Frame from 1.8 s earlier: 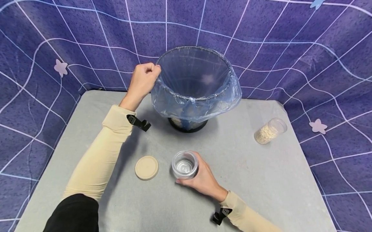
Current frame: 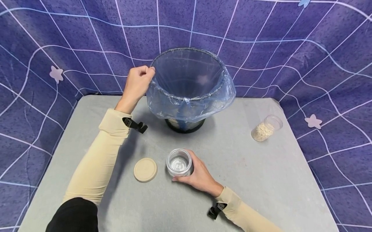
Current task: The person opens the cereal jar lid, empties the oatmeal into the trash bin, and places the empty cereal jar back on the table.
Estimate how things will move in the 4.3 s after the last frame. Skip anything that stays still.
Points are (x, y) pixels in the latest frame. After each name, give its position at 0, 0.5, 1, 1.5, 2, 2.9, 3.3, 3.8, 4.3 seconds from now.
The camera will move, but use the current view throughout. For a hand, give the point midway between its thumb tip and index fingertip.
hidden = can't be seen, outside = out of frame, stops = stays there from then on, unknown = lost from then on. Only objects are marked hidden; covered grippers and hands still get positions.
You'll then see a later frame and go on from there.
tall clear oatmeal jar: (266, 129) (266, 129) (266, 129) (266, 129) (266, 129) (268, 128) (269, 128) (265, 142) (259, 154)
clear plastic lid: (273, 122) (273, 122) (273, 122) (273, 122) (273, 122) (274, 122) (274, 121) (266, 131) (262, 140)
left hand: (146, 74) (147, 74) (143, 71) (139, 87) (210, 154) (256, 134) (258, 126) (261, 125) (270, 140)
right hand: (172, 165) (174, 163) (213, 150) (255, 138) (267, 133) (256, 128) (257, 130) (253, 144) (247, 157)

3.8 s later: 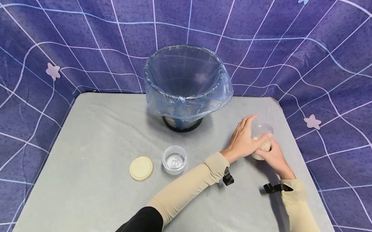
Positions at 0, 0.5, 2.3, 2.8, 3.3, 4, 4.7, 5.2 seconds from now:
tall clear oatmeal jar: (262, 142) (256, 154) (253, 144) (256, 154) (257, 154) (253, 149) (251, 143) (256, 151)
clear plastic lid: (263, 131) (259, 141) (255, 136) (259, 145) (259, 144) (250, 135) (246, 131) (253, 140)
left hand: (259, 125) (267, 141) (261, 134) (266, 148) (265, 147) (257, 134) (252, 128) (260, 141)
right hand: (250, 144) (244, 157) (243, 146) (242, 159) (242, 159) (241, 153) (244, 147) (244, 158)

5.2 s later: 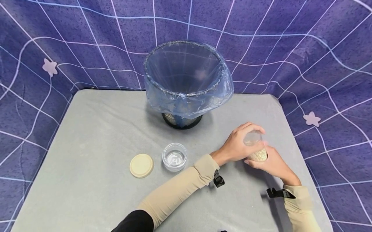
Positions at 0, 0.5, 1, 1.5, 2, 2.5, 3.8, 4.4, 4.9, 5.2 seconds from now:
left hand: (260, 138) (262, 140) (262, 139) (257, 130) (256, 130) (263, 143) (258, 136) stops
right hand: (244, 155) (246, 162) (246, 159) (246, 149) (247, 148) (247, 164) (245, 154) (249, 152) stops

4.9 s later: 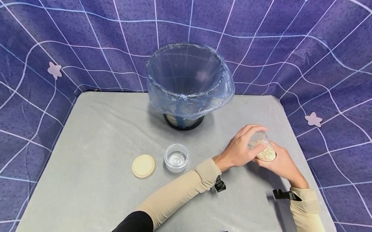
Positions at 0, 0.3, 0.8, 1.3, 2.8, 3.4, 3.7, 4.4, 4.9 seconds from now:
tall clear oatmeal jar: (264, 149) (264, 149) (261, 149) (268, 147) (263, 144) (262, 142) (261, 141) (262, 139) (260, 128)
clear plastic lid: (258, 139) (258, 139) (253, 137) (245, 143) (226, 163) (222, 163) stops
left hand: (262, 137) (261, 136) (257, 134) (248, 139) (229, 165) (230, 145) (210, 107) (147, 49) (145, 51)
right hand: (253, 152) (253, 153) (251, 154) (257, 151) (252, 150) (252, 148) (251, 148) (251, 145) (249, 134)

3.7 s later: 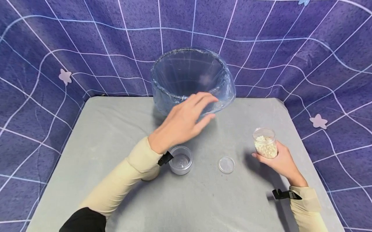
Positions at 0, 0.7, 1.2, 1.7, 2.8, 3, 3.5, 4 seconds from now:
tall clear oatmeal jar: (265, 143) (265, 141) (264, 129) (259, 110) (231, 57) (224, 57) (218, 59) (216, 60)
left hand: (213, 109) (152, 55) (150, 57) (155, 66) stops
right hand: (254, 150) (255, 147) (253, 136) (248, 116) (225, 66) (219, 65) (215, 66) (213, 65)

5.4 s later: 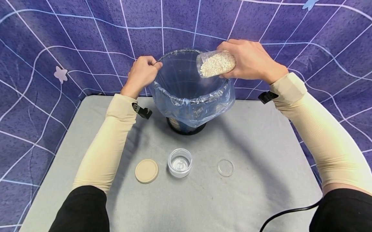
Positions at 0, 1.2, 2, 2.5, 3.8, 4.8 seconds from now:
tall clear oatmeal jar: (216, 64) (214, 61) (212, 60) stops

